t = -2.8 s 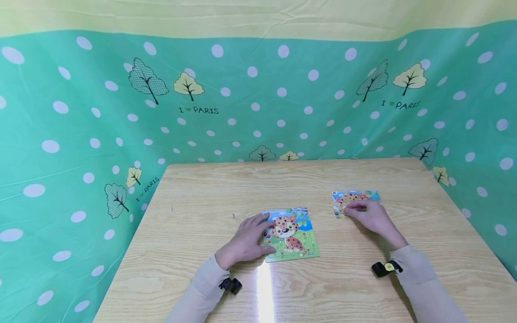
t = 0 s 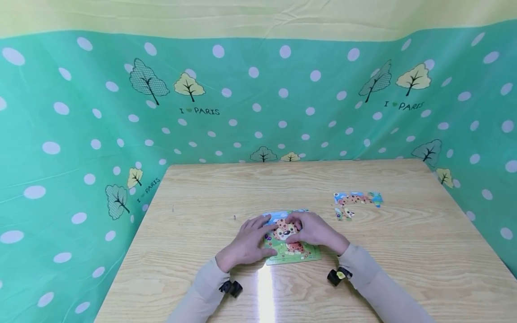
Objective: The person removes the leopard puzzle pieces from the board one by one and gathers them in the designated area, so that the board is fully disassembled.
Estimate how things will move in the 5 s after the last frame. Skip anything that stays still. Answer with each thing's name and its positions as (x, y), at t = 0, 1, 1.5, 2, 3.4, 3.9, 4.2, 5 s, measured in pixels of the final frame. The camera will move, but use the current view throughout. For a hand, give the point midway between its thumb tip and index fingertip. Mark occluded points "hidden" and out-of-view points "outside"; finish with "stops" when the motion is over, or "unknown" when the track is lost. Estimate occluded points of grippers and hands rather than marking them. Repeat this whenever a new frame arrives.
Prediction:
leopard face puzzle piece: (288, 232) (287, 232) (288, 231) (289, 231) (296, 221) (313, 217) (327, 212) (354, 205)
right hand: (283, 235) (284, 233) (283, 232) (283, 233) (297, 215) (314, 210) (327, 207) (358, 198)

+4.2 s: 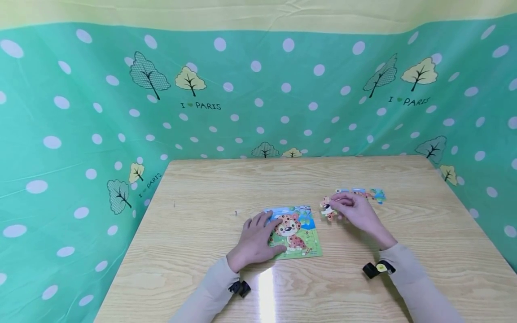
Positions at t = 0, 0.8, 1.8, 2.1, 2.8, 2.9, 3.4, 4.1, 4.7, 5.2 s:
leopard face puzzle piece: (329, 209) (356, 203) (362, 212) stops
right hand: (329, 204) (360, 195) (366, 207) (367, 206) (334, 210) (331, 211) (312, 221) (300, 236) (302, 235) (304, 234)

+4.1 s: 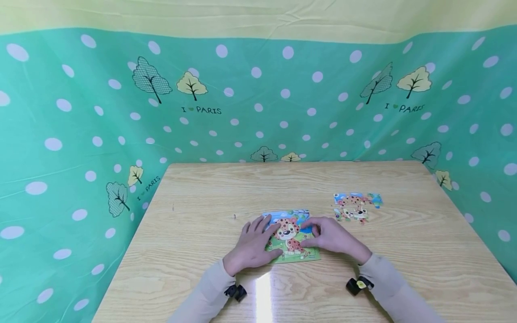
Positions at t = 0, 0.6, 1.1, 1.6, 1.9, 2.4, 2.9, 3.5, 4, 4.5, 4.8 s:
blue and green edge puzzle piece: (306, 234) (307, 234) (307, 232) (306, 231) (306, 230) (309, 229) (326, 223) (351, 214) (373, 212) (379, 214) (379, 215)
right hand: (298, 239) (300, 238) (303, 237) (304, 232) (305, 231) (312, 224) (328, 214) (354, 204) (378, 201) (388, 208) (386, 210)

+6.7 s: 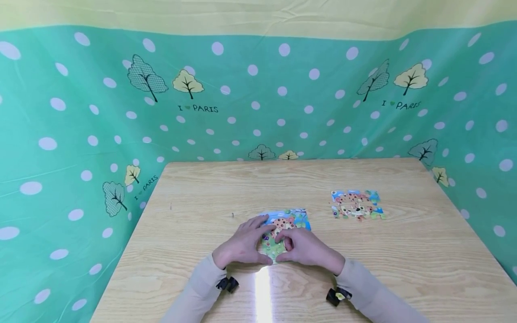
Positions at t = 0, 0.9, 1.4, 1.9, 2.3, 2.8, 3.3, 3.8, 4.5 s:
green grass corner puzzle piece: (273, 251) (273, 249) (274, 248) (275, 246) (281, 243) (300, 234) (324, 226) (338, 227) (344, 229)
right hand: (272, 254) (273, 254) (274, 254) (277, 245) (285, 239) (302, 229) (327, 221) (340, 222) (348, 226)

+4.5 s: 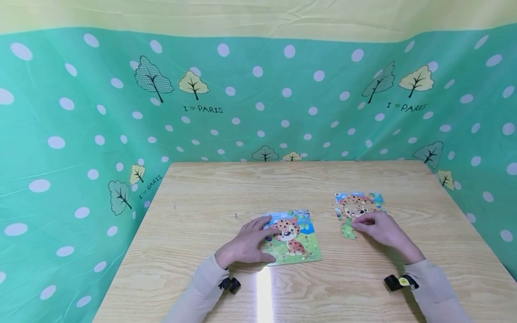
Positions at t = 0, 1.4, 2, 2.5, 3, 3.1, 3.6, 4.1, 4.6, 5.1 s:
leopard body puzzle piece: (295, 251) (295, 251) (295, 251) (295, 251) (294, 251) (294, 251) (293, 247) (300, 232) (333, 224) (362, 218)
right hand: (352, 228) (315, 235) (291, 253) (291, 255) (293, 255) (293, 255) (292, 248) (303, 229) (336, 218) (368, 213)

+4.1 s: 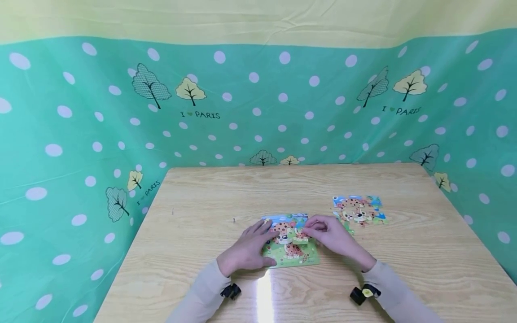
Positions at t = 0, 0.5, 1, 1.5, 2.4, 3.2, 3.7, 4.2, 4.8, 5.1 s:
leopard body puzzle piece: (298, 236) (331, 227) (360, 221) (369, 232) stops
right hand: (301, 233) (334, 221) (365, 215) (374, 226) (369, 230) (362, 225) (343, 227) (329, 232) (313, 238) (308, 240)

